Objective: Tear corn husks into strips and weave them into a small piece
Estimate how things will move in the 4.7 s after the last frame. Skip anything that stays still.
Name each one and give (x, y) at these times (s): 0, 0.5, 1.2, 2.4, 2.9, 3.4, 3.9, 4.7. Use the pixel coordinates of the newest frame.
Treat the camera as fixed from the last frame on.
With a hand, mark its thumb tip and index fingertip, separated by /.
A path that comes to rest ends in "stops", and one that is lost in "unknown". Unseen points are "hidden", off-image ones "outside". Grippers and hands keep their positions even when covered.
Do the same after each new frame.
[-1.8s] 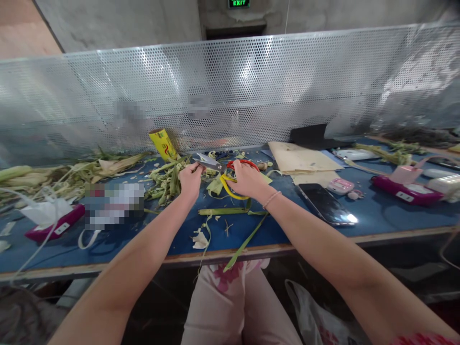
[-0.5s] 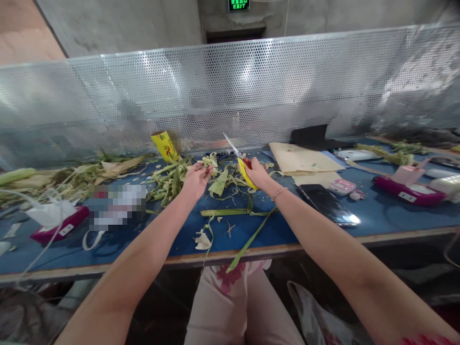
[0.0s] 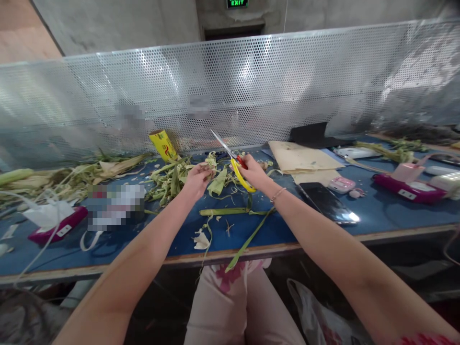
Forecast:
scissors with red and yellow handles: (233, 158) (234, 158) (243, 152) (249, 148) (253, 147) (253, 147) (238, 158) (236, 158)
small woven husk piece: (209, 173) (218, 175) (228, 180) (228, 179) (226, 179) (225, 176) (226, 174) (222, 174)
left hand: (214, 169)/(208, 166) (226, 177)/(221, 168) (236, 187)/(233, 181) (230, 184)/(233, 179) (226, 179)/(227, 181) (229, 179)/(225, 179) (230, 178)/(228, 177) (227, 176)/(223, 177)
right hand: (230, 167)/(242, 165) (226, 166)/(235, 165) (231, 162)/(240, 160) (235, 157)/(244, 155) (238, 155)/(249, 153) (238, 155)/(250, 154) (227, 171)/(238, 162) (226, 171)/(235, 163)

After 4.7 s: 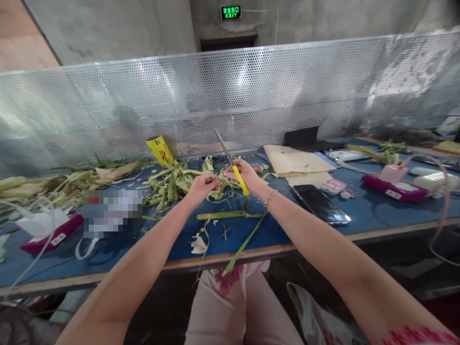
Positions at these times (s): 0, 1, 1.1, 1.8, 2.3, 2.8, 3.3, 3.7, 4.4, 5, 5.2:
small woven husk piece: (218, 178) (220, 176) (220, 176) (205, 173) (203, 177) (202, 180) (202, 179) (204, 178) (205, 176) (203, 174) (201, 173)
left hand: (223, 181)/(219, 181) (224, 178)/(220, 178) (223, 178)/(220, 177) (204, 169)/(204, 169) (202, 171)/(199, 172) (203, 173)/(202, 172) (204, 171)/(203, 172) (205, 170)/(204, 172) (206, 170)/(205, 170) (209, 172)/(204, 172) (205, 174)/(202, 171)
right hand: (222, 176)/(231, 168) (223, 175)/(231, 170) (222, 175)/(230, 170) (228, 177)/(235, 168) (233, 176)/(237, 165) (234, 176)/(237, 164) (236, 173)/(237, 164) (236, 170)/(239, 163) (239, 168)/(244, 161) (236, 174)/(239, 165) (235, 174)/(238, 165)

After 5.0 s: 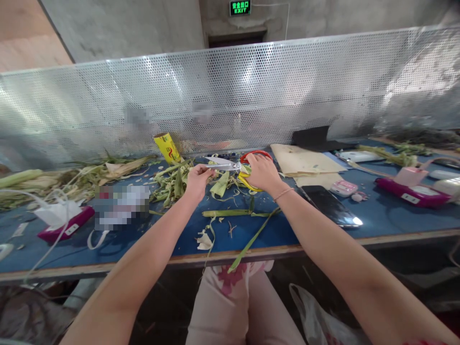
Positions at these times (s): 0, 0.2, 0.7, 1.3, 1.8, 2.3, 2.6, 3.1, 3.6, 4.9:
scissors with red and yellow handles: (238, 167) (237, 167) (237, 168) (238, 167) (241, 161) (251, 184) (268, 181) stops
small woven husk piece: (209, 171) (207, 170) (208, 170) (208, 170) (208, 170) (214, 172) (224, 174) (225, 173) (225, 172) (161, 174)
left hand: (215, 169)/(210, 169) (211, 171)/(209, 168) (212, 171)/(208, 170) (214, 169)/(209, 168) (213, 166)/(210, 162) (221, 170)/(212, 169) (229, 177)/(221, 175) (227, 175)/(223, 174) (227, 173)/(222, 173) (160, 172)/(158, 166)
right hand: (242, 172)/(245, 163) (242, 172)/(245, 162) (242, 172)/(244, 162) (245, 170)/(247, 165) (246, 168)/(249, 162) (242, 174)/(242, 171) (230, 176)/(226, 173) (229, 174)/(227, 175) (228, 174)/(227, 174) (236, 180)/(235, 182)

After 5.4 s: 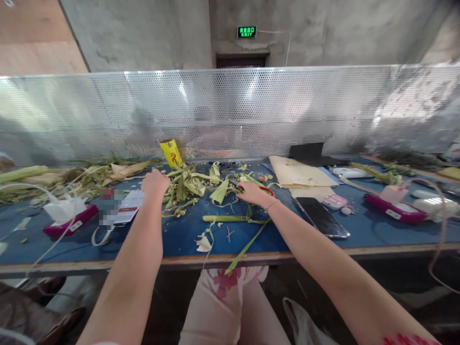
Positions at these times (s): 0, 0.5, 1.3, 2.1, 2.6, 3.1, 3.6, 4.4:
scissors with red and yellow handles: (266, 190) (250, 193) (249, 198) (264, 191) (275, 191) stops
wide green corn husk: (220, 192) (220, 192) (220, 192) (222, 190) (225, 185) (225, 186) (228, 178) (219, 196)
left hand: (166, 178)/(160, 175) (192, 184)/(200, 180) (201, 183)/(199, 188) (220, 197)/(219, 190) (219, 186)/(218, 191) (219, 194)/(219, 194) (212, 193)/(218, 188) (229, 186)/(226, 185)
right hand: (237, 195)/(235, 188) (244, 186)/(244, 182) (238, 190)/(249, 191) (264, 185)/(268, 180) (238, 185)/(236, 185) (224, 201)/(223, 194) (239, 178)/(236, 177) (231, 178)/(232, 178)

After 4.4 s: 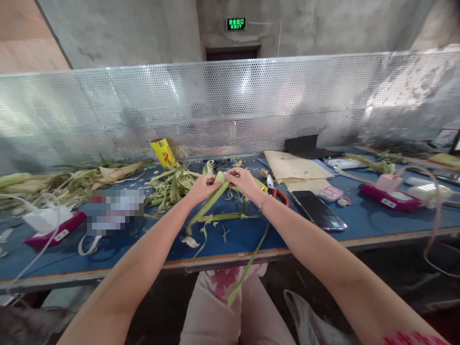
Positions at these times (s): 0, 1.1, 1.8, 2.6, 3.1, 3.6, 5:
wide green corn husk: (212, 196) (210, 193) (214, 192) (204, 183) (203, 181) (199, 183) (213, 199)
long narrow husk strip: (250, 263) (250, 263) (232, 276) (208, 295) (208, 326) hidden hidden
left hand: (223, 184)/(221, 183) (216, 183)/(214, 173) (218, 179)/(216, 182) (200, 173)/(198, 179) (200, 172)/(196, 179) (196, 171)/(195, 177) (214, 178)/(213, 176)
right hand: (225, 175)/(226, 175) (241, 171)/(241, 174) (231, 173)/(230, 175) (219, 294)/(219, 306) outside (268, 170)/(259, 165) (219, 176)/(216, 178)

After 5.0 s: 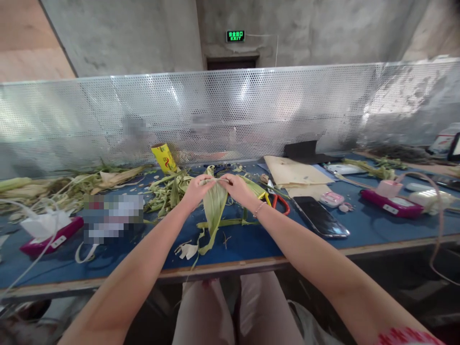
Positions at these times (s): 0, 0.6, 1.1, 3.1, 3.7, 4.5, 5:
right hand: (221, 182)/(217, 184) (217, 185)/(214, 190) (219, 184)/(220, 190) (225, 179)/(225, 182) (219, 181)/(222, 182) (234, 171)/(236, 173) unknown

